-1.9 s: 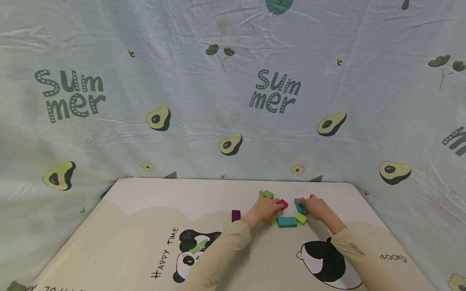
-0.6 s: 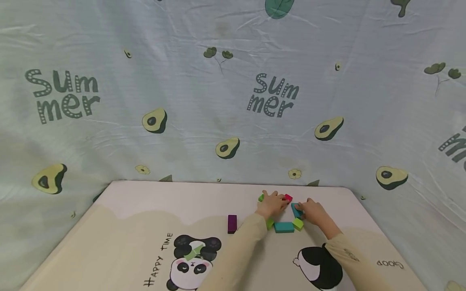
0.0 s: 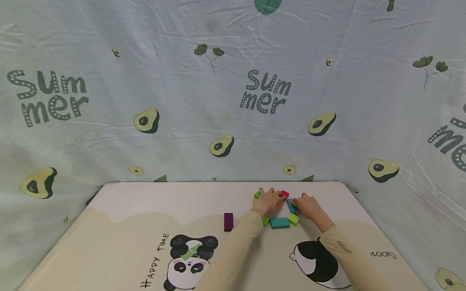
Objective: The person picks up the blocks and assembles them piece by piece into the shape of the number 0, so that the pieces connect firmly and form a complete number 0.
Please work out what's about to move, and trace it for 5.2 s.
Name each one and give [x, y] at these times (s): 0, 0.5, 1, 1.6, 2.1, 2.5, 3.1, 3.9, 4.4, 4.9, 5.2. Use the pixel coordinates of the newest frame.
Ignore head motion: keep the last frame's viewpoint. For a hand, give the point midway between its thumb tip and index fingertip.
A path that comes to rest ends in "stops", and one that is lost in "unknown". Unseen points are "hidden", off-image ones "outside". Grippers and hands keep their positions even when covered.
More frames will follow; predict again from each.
left hand: [282, 200] [283, 201] [283, 201] [283, 200] [282, 200] [280, 201] [268, 204] [234, 211] [225, 220] stops

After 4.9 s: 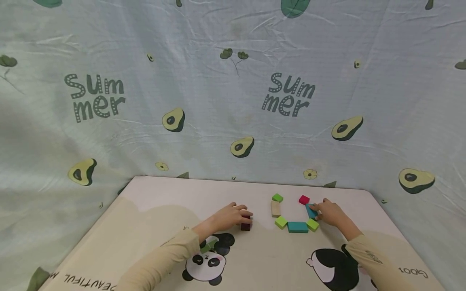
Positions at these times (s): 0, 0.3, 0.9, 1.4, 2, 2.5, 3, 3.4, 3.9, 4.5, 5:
purple rectangular block: [246, 221] [246, 221] [246, 221] [246, 221] [255, 216] [276, 209] [294, 206] stops
left hand: [244, 223] [245, 222] [244, 223] [243, 222] [253, 219] [273, 210] [289, 207] [292, 211] [292, 212] [289, 209] [287, 213]

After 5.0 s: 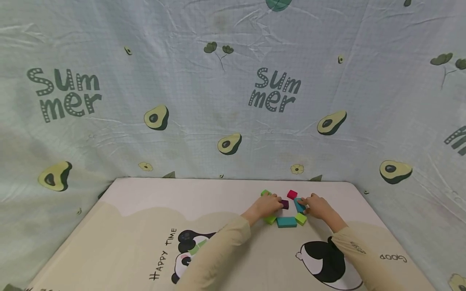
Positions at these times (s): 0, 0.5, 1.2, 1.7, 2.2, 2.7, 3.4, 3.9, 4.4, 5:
purple rectangular block: [282, 204] [282, 204] [281, 201] [281, 199] [280, 198] [280, 197] [279, 194] stops
left hand: [276, 209] [277, 211] [280, 211] [284, 208] [284, 207] [284, 206] [283, 203] unknown

